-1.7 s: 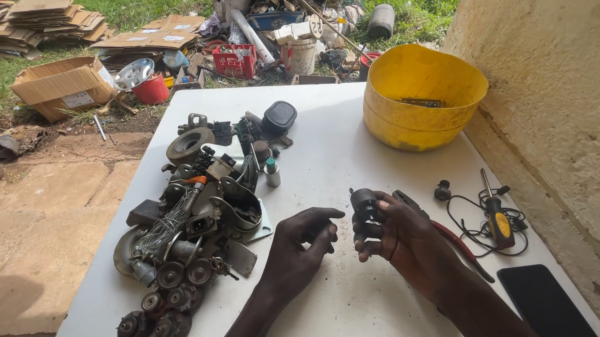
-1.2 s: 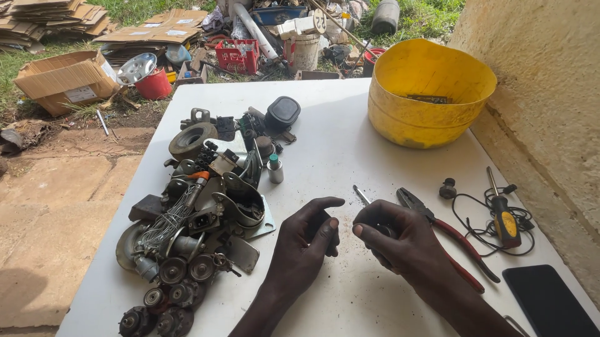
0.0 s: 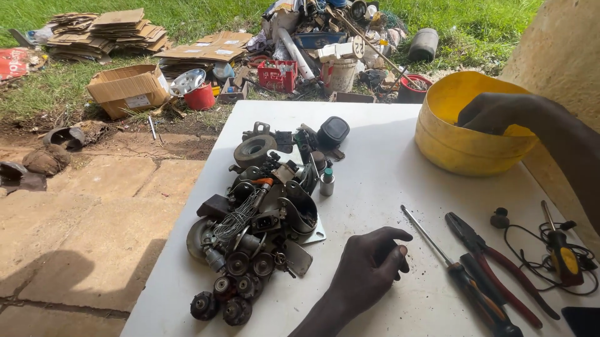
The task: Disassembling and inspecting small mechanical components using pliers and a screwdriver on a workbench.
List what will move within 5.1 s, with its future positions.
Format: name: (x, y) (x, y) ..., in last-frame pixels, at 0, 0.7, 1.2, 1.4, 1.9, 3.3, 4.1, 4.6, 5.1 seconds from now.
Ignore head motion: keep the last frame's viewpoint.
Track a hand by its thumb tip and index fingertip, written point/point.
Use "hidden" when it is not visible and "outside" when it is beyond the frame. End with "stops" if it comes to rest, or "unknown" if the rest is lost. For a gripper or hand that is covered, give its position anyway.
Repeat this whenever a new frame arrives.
small dark cylindrical motor: (247, 285) (247, 285) hidden hidden hidden hidden (402, 242) (411, 233) (410, 234)
reddish round motor: (223, 286) (223, 286) (223, 286) (223, 286) (223, 286) (259, 315) (236, 300) stops
metal spool-shaped roller: (248, 243) (248, 243) (244, 248) (242, 250) (237, 255) (252, 250) stops
left hand: (402, 250)/(413, 243) (383, 255)/(383, 229) (401, 259)/(402, 231) (398, 254)/(400, 231) (399, 258)/(400, 237) (269, 318)/(261, 272) (405, 275)/(383, 229) (410, 223)/(392, 240) (373, 219)/(364, 244)
right hand: (464, 131)/(463, 138) (318, 250)/(303, 234) (249, 283)/(235, 279) (258, 302)/(238, 287) (273, 311)/(252, 292) (281, 310)/(273, 295) (411, 257)/(414, 246) (419, 252)/(422, 242) (418, 250)/(425, 242)

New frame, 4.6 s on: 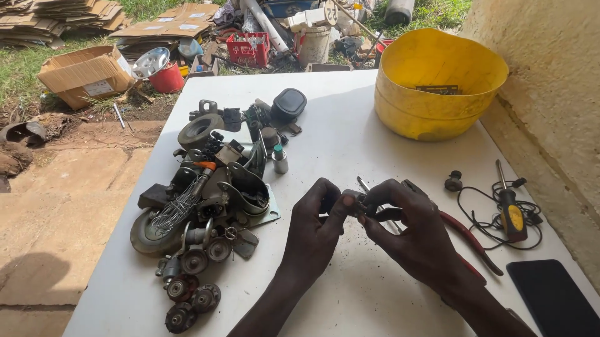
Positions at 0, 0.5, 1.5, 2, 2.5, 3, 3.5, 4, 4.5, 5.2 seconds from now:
small dark cylindrical motor: (354, 203) (356, 204) (373, 185) (360, 193) (357, 201) (355, 203) (361, 206) (363, 210) (337, 188) (337, 195)
left hand: (351, 193)/(337, 212) (318, 193)/(311, 218) (300, 85)/outside (359, 203)/(364, 181) (359, 202)/(367, 201) (354, 206)/(363, 202) (359, 208)/(373, 202) (363, 210)/(374, 199) (337, 191)/(340, 185) (321, 189)/(349, 191)
right hand: (364, 222)/(366, 212) (365, 220)/(372, 211) (375, 201)/(387, 195) (367, 207)/(372, 199) (367, 208)/(362, 203) (364, 207)/(355, 202) (369, 207)/(356, 198) (370, 208)/(357, 199) (419, 178)/(408, 169) (388, 199)/(381, 194)

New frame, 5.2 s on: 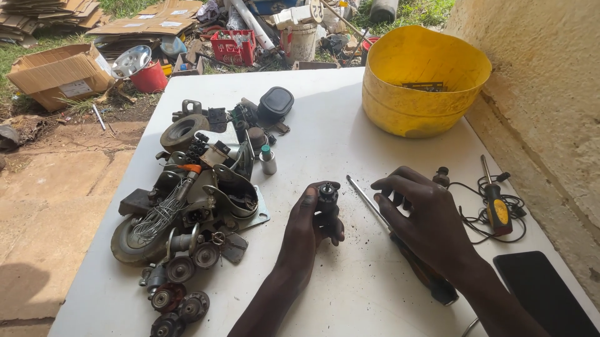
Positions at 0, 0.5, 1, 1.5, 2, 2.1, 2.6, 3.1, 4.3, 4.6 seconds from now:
small dark cylindrical motor: (327, 195) (339, 194) (345, 199) (348, 204) (348, 209) (349, 208) (349, 207) (356, 212) (400, 172) hidden
left hand: (311, 189)/(339, 190) (338, 203)/(349, 194) (352, 214)/(348, 194) (358, 219)/(352, 193) (355, 222)/(357, 196) (356, 222)/(358, 197) (362, 221)/(353, 203) (353, 217)/(354, 198) (352, 205)/(354, 182) (346, 207)/(354, 195)
right hand: (379, 197)/(372, 192) (371, 202)/(364, 192) (359, 201)/(352, 190) (364, 207)/(359, 196) (363, 210)/(359, 207) (365, 208)/(365, 208) (373, 202)/(370, 203) (354, 216)/(342, 203) (408, 191)/(401, 149) (443, 53)/(431, 30)

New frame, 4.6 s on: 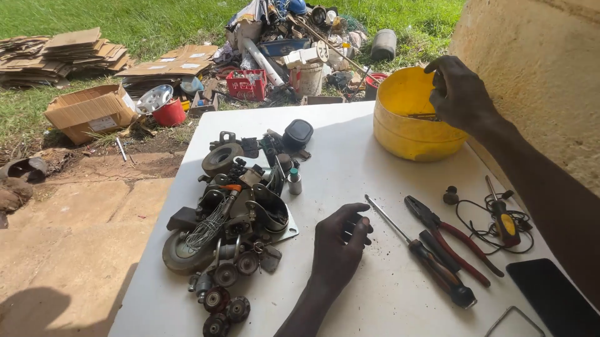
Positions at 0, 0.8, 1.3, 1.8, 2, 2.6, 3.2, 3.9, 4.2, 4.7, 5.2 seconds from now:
round grey motor: (225, 274) (225, 274) (225, 274) (225, 274) (225, 274) (225, 274) hidden hidden (332, 257) (341, 253) (344, 255)
round grey motor: (247, 262) (247, 262) (247, 262) (247, 262) (247, 262) (247, 262) hidden hidden (316, 247) (325, 243) hidden
reddish round motor: (216, 300) (216, 300) (216, 300) (216, 300) (209, 304) (211, 303) (267, 309) hidden hidden hidden (363, 264)
dark round geared motor: (216, 326) (216, 326) (216, 326) (216, 326) (216, 326) (216, 326) (285, 329) (338, 303) (372, 291) (382, 286) (384, 277)
dark round geared motor: (237, 309) (237, 309) (237, 309) (237, 309) (237, 309) (237, 309) (293, 299) hidden hidden hidden (378, 254)
metal spool-shaped roller: (227, 252) (227, 252) (227, 252) (227, 252) (227, 252) (227, 252) (227, 252) (273, 265) (258, 271) (288, 253) (352, 206)
small keys on a ring: hidden hidden hidden hidden hidden hidden hidden hidden (303, 238) (314, 231) hidden
left hand: (365, 221)/(372, 211) (367, 233)/(376, 220) (370, 236)/(364, 235) (372, 239)/(377, 222) (372, 241)/(377, 221) outside (226, 326)/(208, 287) (273, 282)/(269, 250) (255, 290)/(252, 260) (285, 275)/(290, 239) (350, 218)/(363, 182)
right hand: (439, 92)/(428, 75) (297, 177)/(287, 160) (267, 227)/(268, 192) (223, 336)/(217, 300) (228, 331)/(197, 291) (245, 332)/(227, 295) (297, 315)/(282, 305) (298, 284)/(292, 269) (333, 269)/(324, 257) (344, 266)/(330, 251) (374, 219)/(367, 197)

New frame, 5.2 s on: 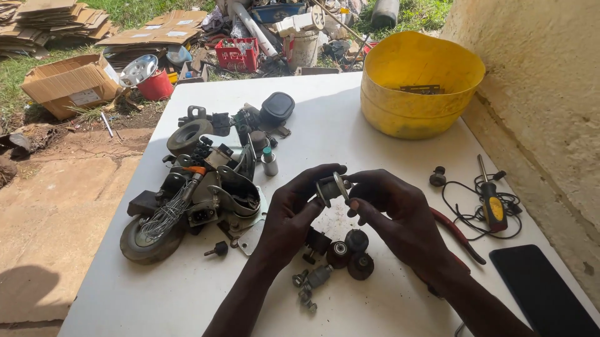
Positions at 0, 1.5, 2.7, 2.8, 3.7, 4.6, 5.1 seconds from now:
reddish round motor: (339, 253) (339, 253) (339, 253) (339, 253) (339, 253) (337, 255) (321, 259)
dark round geared motor: (361, 266) (361, 266) (361, 266) (361, 266) (361, 266) (359, 268) (340, 277)
metal spool-shaped roller: (332, 188) (347, 205) (357, 243) (354, 229) (156, 276) stops
silver lock cylinder: (319, 276) (319, 276) (319, 276) (319, 276) (319, 276) (323, 273) (293, 287)
left hand: (326, 203)/(340, 163) (333, 204)/(338, 201) (355, 262)/(367, 229) (346, 243)/(350, 211) (173, 275)/(162, 252) (320, 287)/(319, 274) (289, 301)/(289, 283)
right hand: (352, 205)/(345, 179) (370, 190)/(369, 210) (366, 198)/(352, 196) (363, 200)/(350, 198) (350, 213)/(342, 207) (337, 242)/(330, 221) (324, 253)/(315, 246)

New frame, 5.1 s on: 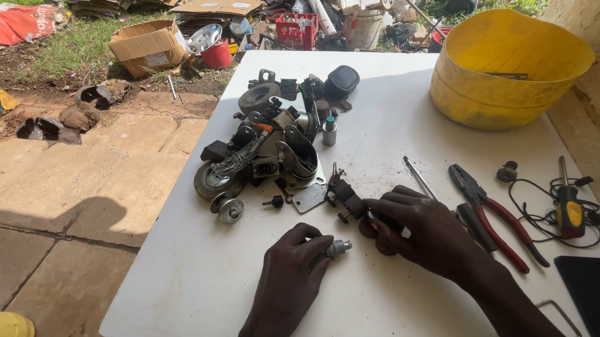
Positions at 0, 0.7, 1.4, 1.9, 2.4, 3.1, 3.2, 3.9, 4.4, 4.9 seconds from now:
round grey motor: (343, 191) (343, 191) (354, 184) (378, 171) (369, 181) (390, 179) (390, 178) (396, 172) (436, 146) (432, 134)
reddish round motor: (370, 226) (378, 218) (383, 214) (397, 217) stops
dark round geared motor: (386, 245) (395, 236) (402, 238) (408, 239) stops
silver lock cylinder: (337, 248) (262, 214) (264, 207) stops
small keys on a ring: (336, 175) (336, 175) (364, 167) (384, 162) (388, 171) (502, 74) (503, 75) hidden hidden hidden
left hand: (332, 259)/(335, 243) (254, 231)/(249, 210) (355, 201)/(344, 159) (370, 181)/(376, 142) (395, 193)/(395, 166) (389, 192)/(389, 164) (390, 193)/(389, 164) (387, 195)/(386, 151) (390, 198)/(393, 167) (394, 137)/(425, 155)
right hand: (373, 222)/(365, 214) (383, 215)/(372, 202) (373, 228)/(376, 211) (391, 190)/(392, 182) (385, 176)/(386, 167) (524, 71)/(514, 59) (521, 70)/(514, 62) (397, 192)/(387, 165) (430, 150)/(421, 144) (423, 157)/(413, 136)

